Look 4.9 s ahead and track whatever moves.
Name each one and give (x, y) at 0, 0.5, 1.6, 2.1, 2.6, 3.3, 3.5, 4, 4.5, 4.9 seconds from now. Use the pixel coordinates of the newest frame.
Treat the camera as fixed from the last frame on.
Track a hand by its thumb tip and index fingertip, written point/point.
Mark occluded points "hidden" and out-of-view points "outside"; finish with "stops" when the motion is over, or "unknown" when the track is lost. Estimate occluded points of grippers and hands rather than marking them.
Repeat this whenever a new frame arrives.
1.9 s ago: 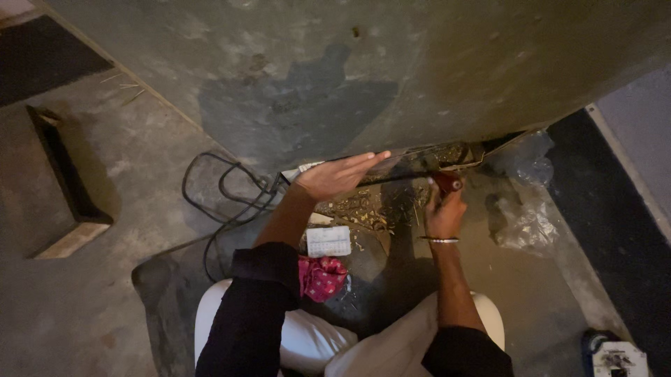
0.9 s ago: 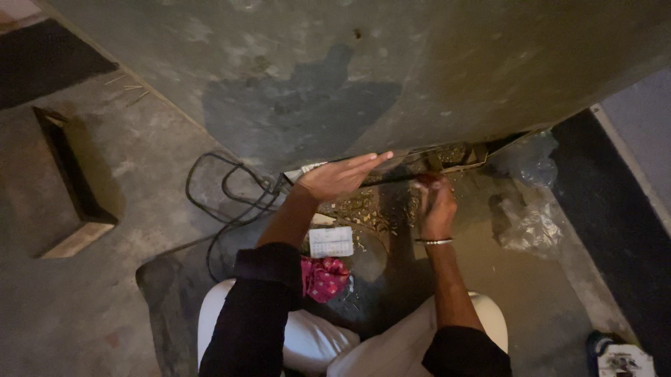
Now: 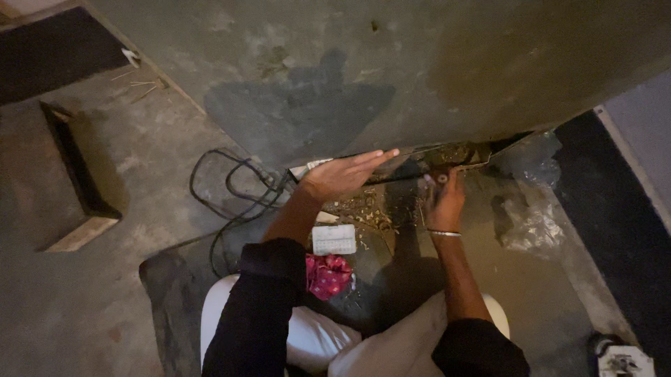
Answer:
red-handled screwdriver: (440, 173) (455, 167) (451, 167) (448, 169) (454, 169) (460, 169) (460, 170) (450, 171) (455, 169) (442, 168)
right hand: (433, 181)/(450, 165) (445, 168)/(450, 164) (444, 170)/(450, 163) (438, 170)/(446, 167) (445, 171)/(449, 167) (451, 170)/(452, 166) (449, 170)/(455, 166) (444, 174)/(450, 166) (445, 171)/(450, 167) (433, 172)/(437, 168)

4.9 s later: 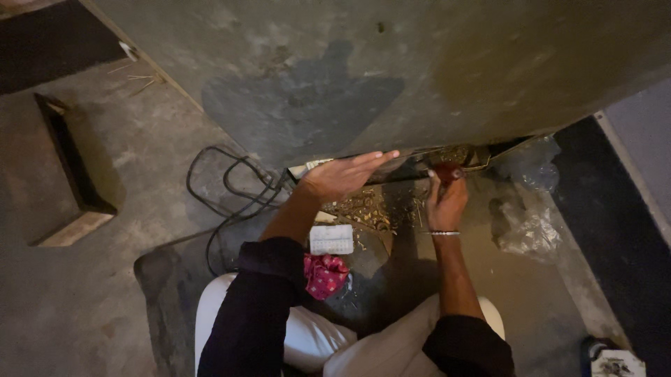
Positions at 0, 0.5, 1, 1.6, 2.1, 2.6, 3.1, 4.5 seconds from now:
red-handled screwdriver: (446, 170) (434, 174) (444, 176) (439, 176) (452, 176) (448, 172) (426, 177) (409, 216)
right hand: (436, 174)/(440, 170) (427, 180)/(432, 171) (436, 176)/(441, 171) (427, 178)/(437, 178) (441, 174)/(448, 176) (446, 174)/(450, 165) (417, 181)/(420, 176) (405, 221)/(410, 205)

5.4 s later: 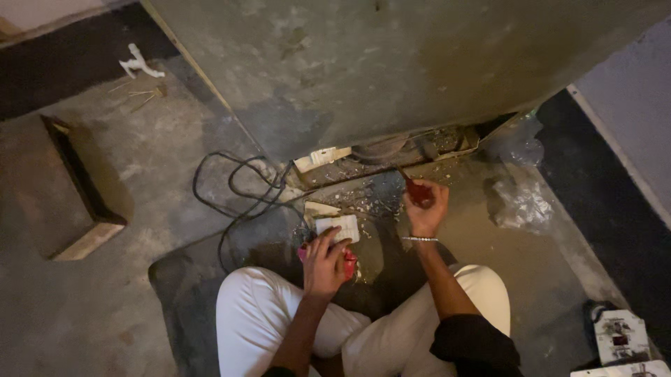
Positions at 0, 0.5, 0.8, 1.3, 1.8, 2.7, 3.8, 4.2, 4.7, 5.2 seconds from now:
red-handled screwdriver: (414, 188) (411, 197) (411, 197) (412, 197) (406, 200) (407, 196) (396, 194) (392, 201) (379, 204) (394, 205)
left hand: (341, 254)/(349, 240) (343, 248)/(344, 228) (338, 240)/(331, 218) (332, 237)/(336, 215) (320, 232)/(323, 207) (320, 233)/(320, 203) (331, 235)/(325, 204) (328, 233)/(324, 204) (327, 232)/(323, 204) (326, 238)/(322, 204)
right hand: (406, 194)/(418, 182) (405, 199)/(411, 188) (405, 199)/(414, 188) (405, 204)/(412, 192) (397, 203)/(407, 194) (398, 193)/(407, 187) (391, 196)/(400, 187) (384, 201)/(388, 192) (374, 209)/(372, 192) (385, 208)/(387, 196)

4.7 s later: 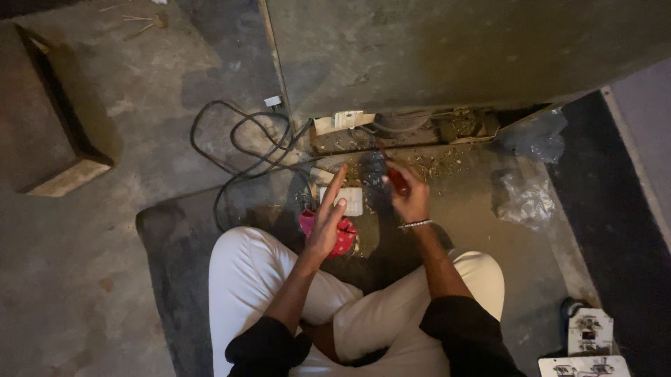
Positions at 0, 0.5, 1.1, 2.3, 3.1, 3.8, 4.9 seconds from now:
red-handled screwdriver: (394, 176) (409, 179) (420, 163) (407, 165) (410, 164) (406, 165) (414, 164)
left hand: (345, 199)/(341, 169) (342, 205)/(340, 169) (343, 209)/(343, 171) (339, 205)/(342, 171) (343, 203)/(343, 173) (333, 106)/(271, 93) (339, 131)/(276, 89)
right hand: (387, 181)/(390, 162) (399, 181)/(403, 168) (421, 169)/(430, 155) (406, 174)/(414, 164) (411, 173)/(418, 162) (404, 169)/(409, 161) (408, 168)/(416, 160)

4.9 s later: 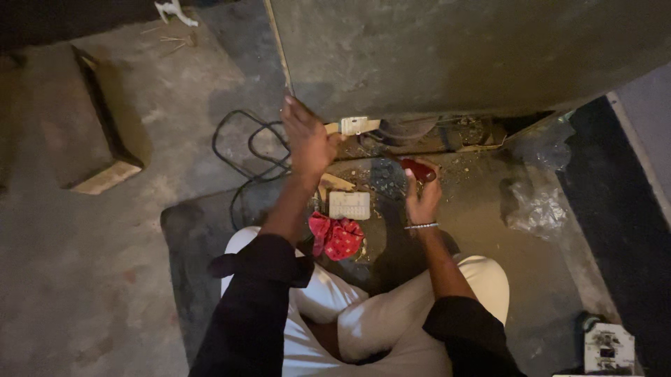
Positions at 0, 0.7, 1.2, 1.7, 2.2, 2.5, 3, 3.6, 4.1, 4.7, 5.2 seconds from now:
red-handled screwdriver: (414, 168) (412, 169) (412, 170) (412, 169) (409, 169) (398, 174) (389, 175) (387, 175) (385, 175) (390, 172) (406, 169)
left hand: (344, 135)/(286, 96) (336, 131)/(289, 93) (336, 125)/(290, 92) (332, 123)/(288, 90) (320, 118)/(291, 93) (321, 115)/(289, 88) stops
right hand: (409, 171)/(416, 163) (409, 172)/(416, 164) (409, 172)/(416, 165) (410, 172)/(415, 164) (408, 176)/(418, 163) (397, 178)/(404, 165) (390, 182)/(397, 168) (386, 183)/(393, 168) (389, 183)/(393, 168) (392, 182)/(397, 165) (406, 182)/(411, 163)

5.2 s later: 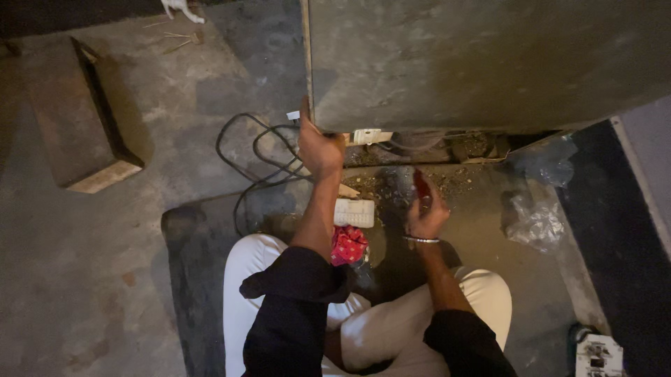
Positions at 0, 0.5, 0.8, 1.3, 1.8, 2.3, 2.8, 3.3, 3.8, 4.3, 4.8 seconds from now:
red-handled screwdriver: (420, 182) (424, 183) (434, 182) (435, 182) (434, 181) (432, 182) (439, 178) (431, 173) (442, 161) (427, 166) (432, 164)
right hand: (419, 195)/(426, 177) (422, 187)/(430, 174) (431, 192)/(443, 180) (435, 193)/(446, 184) (432, 190)/(443, 179) (431, 191)/(444, 176) (442, 186)/(458, 178) (433, 179)/(441, 174) (435, 164)/(445, 159) (421, 171)/(428, 168) (431, 167)/(433, 160)

